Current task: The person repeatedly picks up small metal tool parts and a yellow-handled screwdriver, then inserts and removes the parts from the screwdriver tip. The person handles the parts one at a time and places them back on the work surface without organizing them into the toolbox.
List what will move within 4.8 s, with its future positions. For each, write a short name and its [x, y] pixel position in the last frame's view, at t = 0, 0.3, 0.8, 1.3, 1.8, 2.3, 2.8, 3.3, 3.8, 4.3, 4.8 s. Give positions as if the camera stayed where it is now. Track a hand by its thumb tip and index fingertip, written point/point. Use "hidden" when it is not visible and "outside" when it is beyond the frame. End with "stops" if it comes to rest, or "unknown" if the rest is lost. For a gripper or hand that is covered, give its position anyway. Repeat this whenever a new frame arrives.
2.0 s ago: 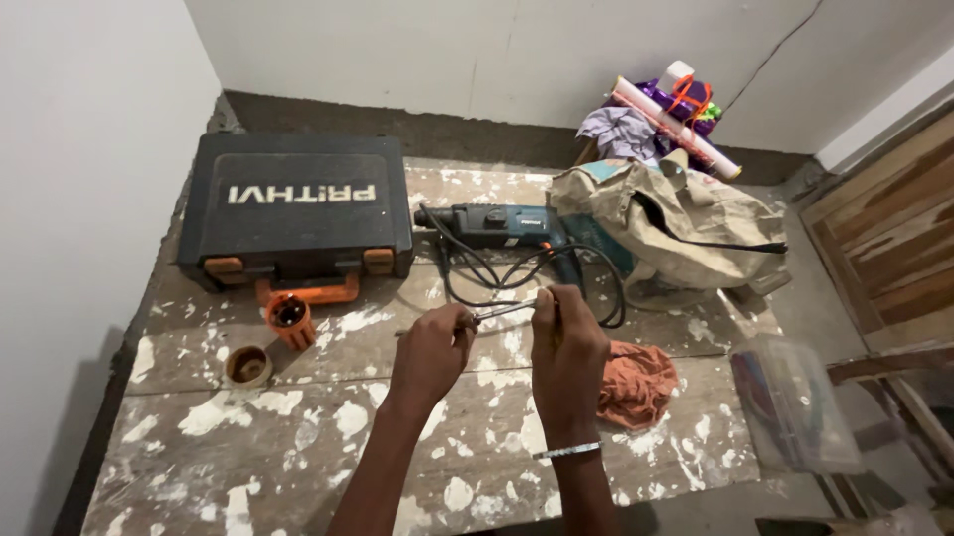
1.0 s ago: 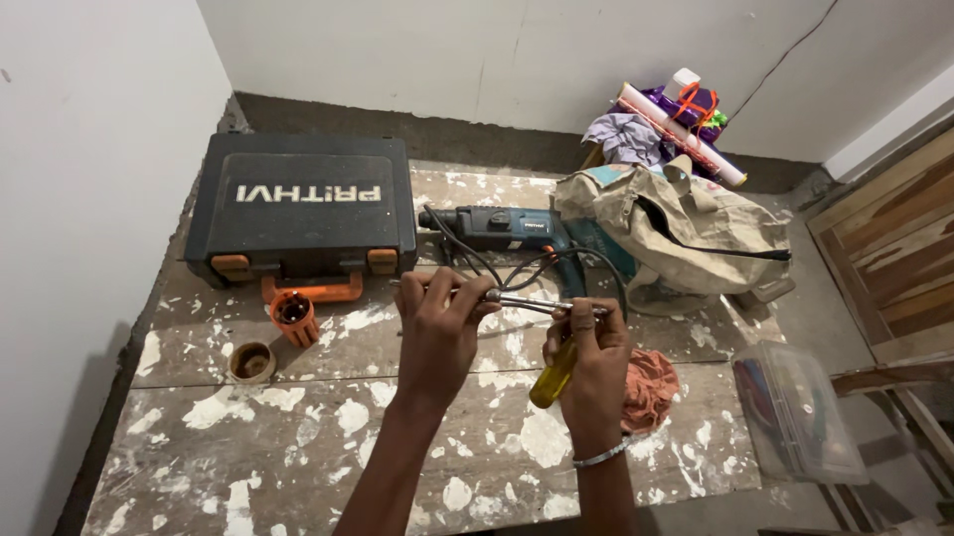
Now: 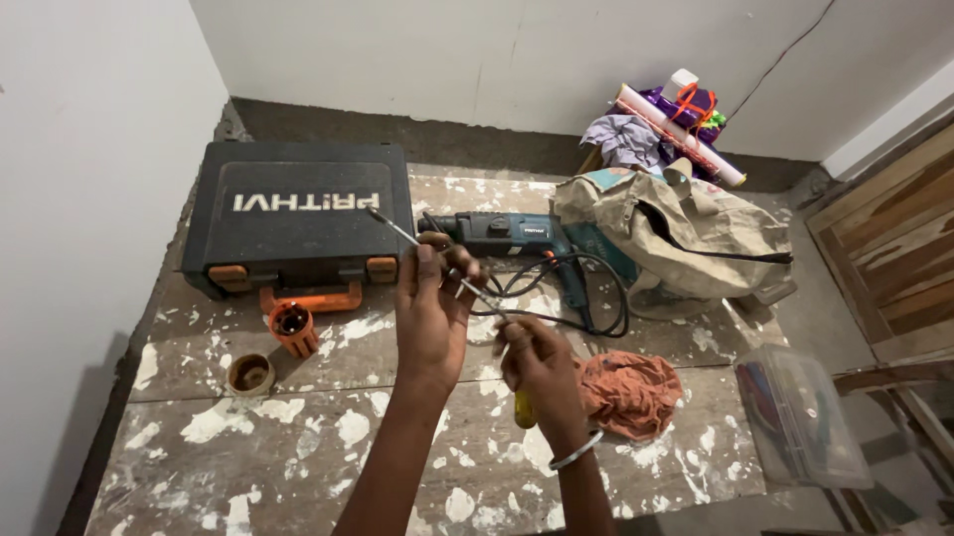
yellow screwdriver handle: [525, 396] [511, 354] [515, 353] [515, 354] [513, 357] [516, 356] [526, 395] [556, 330] [588, 336] [669, 321] [624, 311]
metal extension shaft with socket: [480, 295] [459, 301] [458, 304] [460, 305] [469, 310] [480, 313] [521, 300] [537, 276] [535, 287] [548, 303] [526, 317]
flat-tip metal screwdriver bit: [404, 234] [384, 224] [371, 231] [374, 233] [388, 228] [416, 235] [516, 190] [513, 191] [468, 236] [480, 294] [477, 320]
left hand: [424, 250]/[447, 243] [394, 236]/[424, 221] [380, 245]/[408, 230] [382, 247]/[411, 234] [400, 247]/[429, 240] [433, 254]/[458, 260] [517, 227]/[543, 236] [521, 251]/[518, 234] [474, 283]/[465, 252] [454, 285]/[466, 277] [465, 316]/[477, 318]
right hand: [510, 327]/[494, 332] [478, 349]/[484, 339] [481, 349]/[484, 337] [480, 351]/[484, 340] [480, 358]/[487, 344] [486, 358]/[501, 345] [498, 337]/[505, 347] [534, 323]/[545, 309] [571, 325]/[582, 306] [598, 311]/[603, 308] [584, 310]/[667, 281]

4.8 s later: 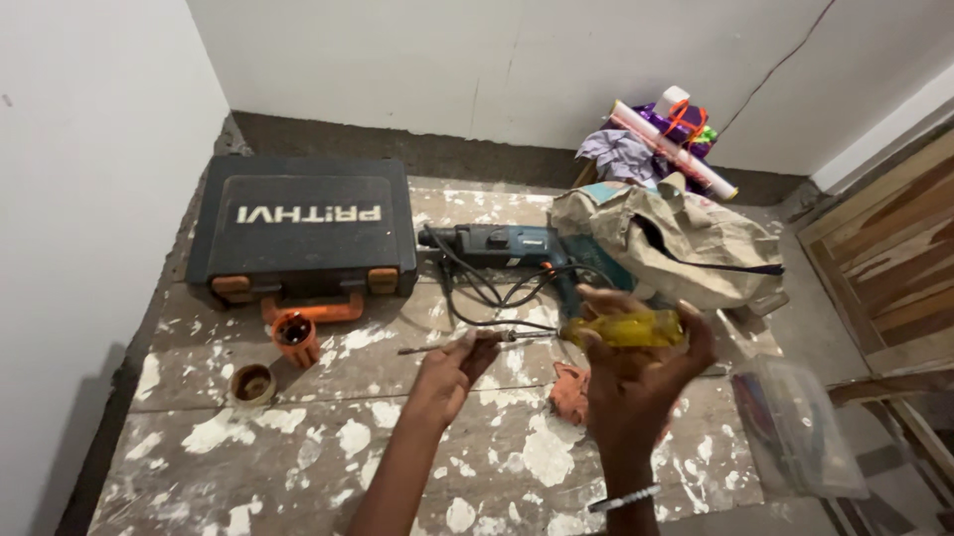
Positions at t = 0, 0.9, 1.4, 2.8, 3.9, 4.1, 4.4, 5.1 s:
yellow screwdriver handle: [626, 329] [617, 354] [630, 355] [652, 356] [673, 371] [672, 378] [692, 385] [725, 333]
metal extension shaft with socket: [529, 335] [534, 323] [545, 325] [553, 327] [551, 332] [547, 332] [570, 329] [583, 338]
flat-tip metal screwdriver bit: [480, 338] [455, 294] [476, 300] [470, 302] [462, 304] [459, 301] [490, 296] hidden
left hand: [468, 334]/[480, 335] [489, 309]/[501, 300] [501, 308]/[511, 304] [521, 318]/[514, 297] [519, 317]/[525, 310] [512, 318]/[516, 311] [512, 309]/[521, 309] [557, 353]/[551, 329]
right hand: [588, 327]/[666, 300] [578, 337]/[573, 333] [578, 330]/[573, 327] [579, 331]/[590, 331] [579, 335]/[585, 337] [574, 337]/[583, 338] [598, 339]/[603, 339] [624, 332]/[625, 329]

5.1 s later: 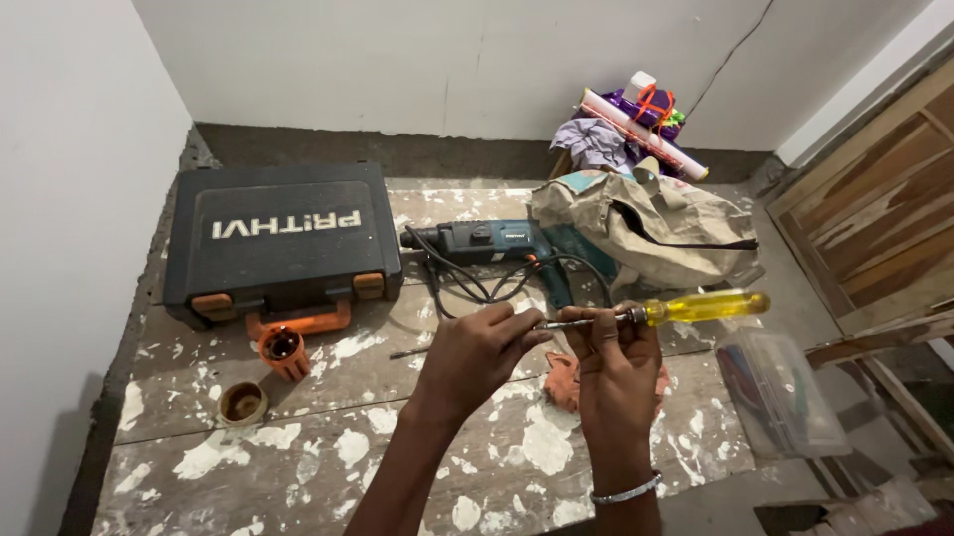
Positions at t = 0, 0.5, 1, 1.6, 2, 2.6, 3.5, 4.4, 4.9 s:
yellow screwdriver handle: [708, 307] [713, 280] [667, 251] [650, 240] [628, 202] [441, 216] [362, 201] [392, 362] [387, 365]
metal extension shaft with socket: [571, 323] [591, 322] [588, 304] [588, 303] [573, 299] [497, 347] [496, 311] [494, 339] [490, 330]
flat-tip metal screwdriver bit: hidden hidden hidden hidden [526, 376] [530, 427] hidden [561, 310] [555, 321]
left hand: [546, 341]/[539, 317] [571, 339]/[570, 331] [574, 325]/[568, 323] [575, 321]/[569, 320] [566, 329]/[563, 324] [457, 198]/[461, 233] [386, 181]/[390, 208] [409, 357]/[390, 368] [405, 366]/[373, 365]
right hand: [611, 314]/[611, 311] [637, 307]/[622, 302] [621, 280]/[607, 283] [611, 272]/[602, 278] [597, 258]/[579, 262] [495, 305]/[492, 338] [492, 305]/[482, 312] [586, 295]/[570, 300] [589, 310]/[571, 313]

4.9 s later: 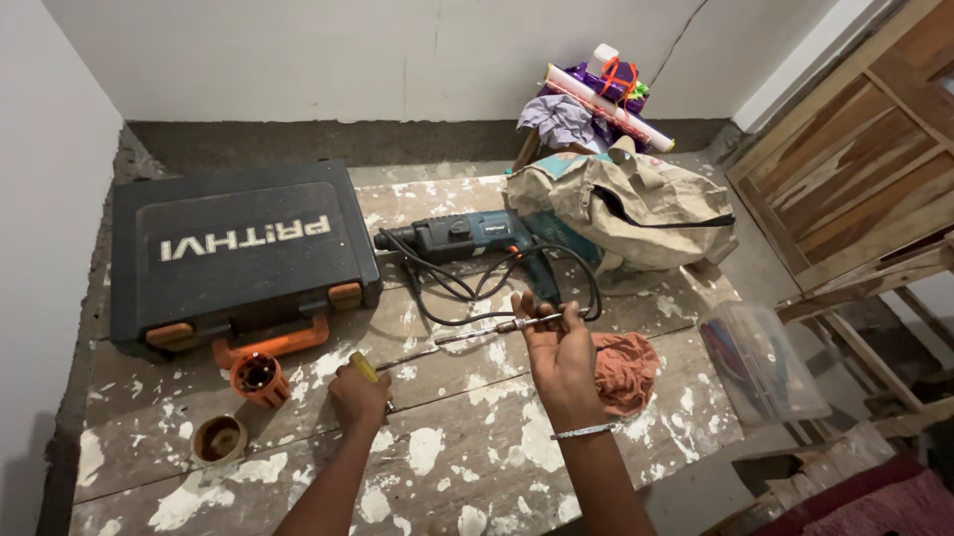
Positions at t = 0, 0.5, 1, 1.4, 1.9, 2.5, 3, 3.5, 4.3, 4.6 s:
metal extension shaft with socket: [477, 333] [471, 348] [471, 351] [464, 353] [485, 358] [519, 326] [520, 339] [544, 331] [558, 322] [553, 333]
flat-tip metal screwdriver bit: [544, 319] [545, 328] [547, 332] [538, 330] [530, 319] [541, 285] [497, 233] [484, 251] [541, 232] [537, 235]
left hand: [389, 375]/[354, 377] [391, 379]/[347, 375] [392, 379]/[349, 376] [387, 374]/[348, 374] [488, 353]/[495, 358] [517, 330]/[528, 304] [510, 306]/[526, 286] [544, 316]/[564, 311] [558, 323]/[580, 303] [550, 324]/[579, 317]
right hand: [578, 304]/[560, 309] [577, 315]/[560, 320] [571, 319]/[555, 323] [563, 314]/[546, 320] [560, 293]/[537, 292] [536, 329]/[520, 292] [508, 343]/[508, 315] [543, 339]/[545, 336] [571, 336]/[548, 376] [569, 339]/[545, 383]

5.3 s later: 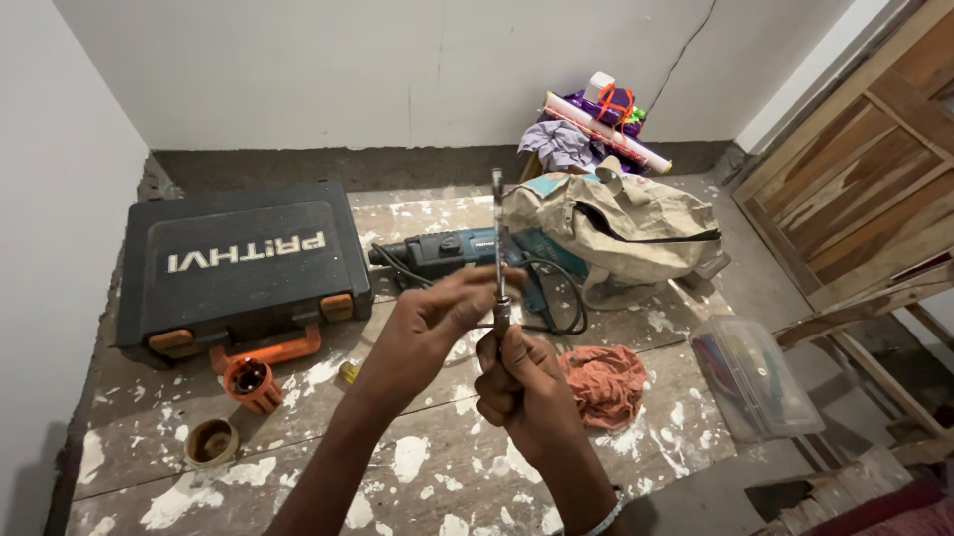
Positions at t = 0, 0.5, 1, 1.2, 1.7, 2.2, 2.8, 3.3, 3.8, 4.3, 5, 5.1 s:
metal extension shaft with socket: [502, 322] [500, 318] [505, 319] [510, 318] [517, 312] [525, 318] [474, 330] [420, 372] [410, 408] [405, 424] hidden hidden
flat-tip metal screwdriver bit: [498, 231] [465, 231] [466, 227] [460, 221] [455, 221] [451, 225] [420, 292] [376, 341] [365, 405] [382, 441] [317, 402] [298, 396]
left hand: [487, 296]/[511, 289] [485, 263]/[504, 267] [485, 254]/[504, 254] [483, 253]/[493, 247] [481, 246]/[492, 246] [457, 236]/[484, 233] [419, 300]/[431, 314] [376, 340]/[391, 335] [356, 386]/[374, 384] [375, 427]/[376, 429] [320, 411]/[317, 402] [304, 403]/[295, 392]
right hand: [520, 327]/[493, 365] [501, 323]/[486, 356] [500, 318]/[490, 346] [501, 319]/[497, 322] [512, 320]/[521, 300] [513, 318]/[513, 308] [464, 333]/[472, 334] [414, 360]/[412, 355] [404, 399]/[403, 393] [405, 428]/[411, 425] [310, 399]/[315, 391] [299, 391]/[304, 377]

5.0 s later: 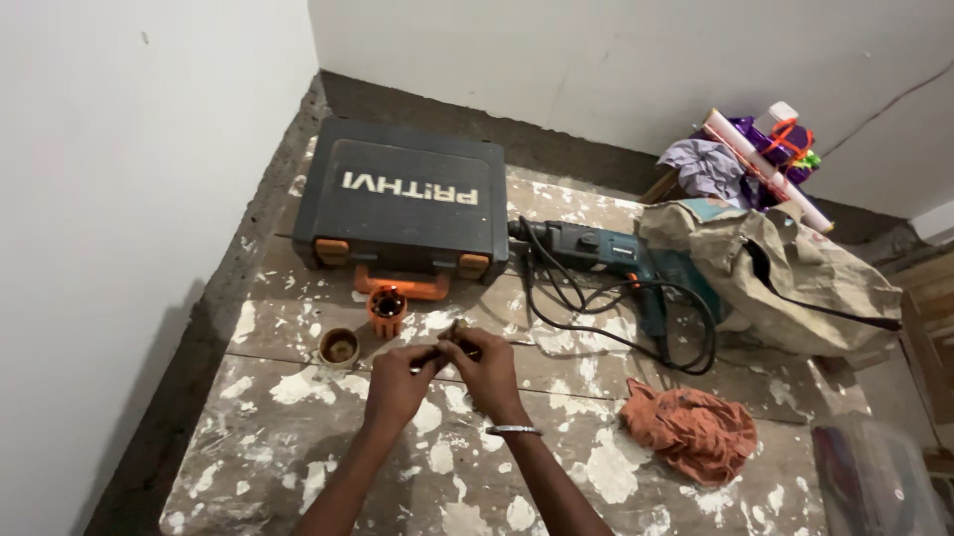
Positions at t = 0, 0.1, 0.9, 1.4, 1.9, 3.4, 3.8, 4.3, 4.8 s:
metal extension shaft with socket: hidden hidden hidden hidden hidden hidden [474, 338] [430, 293] [403, 269]
flat-tip metal screwdriver bit: [441, 348] [430, 337] [388, 280] hidden hidden hidden hidden hidden hidden
left hand: [439, 357]/[437, 347] [432, 345]/[426, 332] [382, 307]/[372, 284] [383, 298]/[377, 286] [384, 300]/[380, 289] [480, 387]/[475, 380] [468, 324]/[463, 313] [424, 296]/[422, 281] [397, 290]/[394, 276]
right hand: [441, 344]/[443, 338] [436, 333]/[441, 322] [391, 264]/[396, 254] [387, 276]/[395, 266] [386, 284]/[392, 275] [483, 400]/[487, 395] [469, 335]/[472, 320] [434, 295]/[441, 270] [413, 257]/[421, 239]

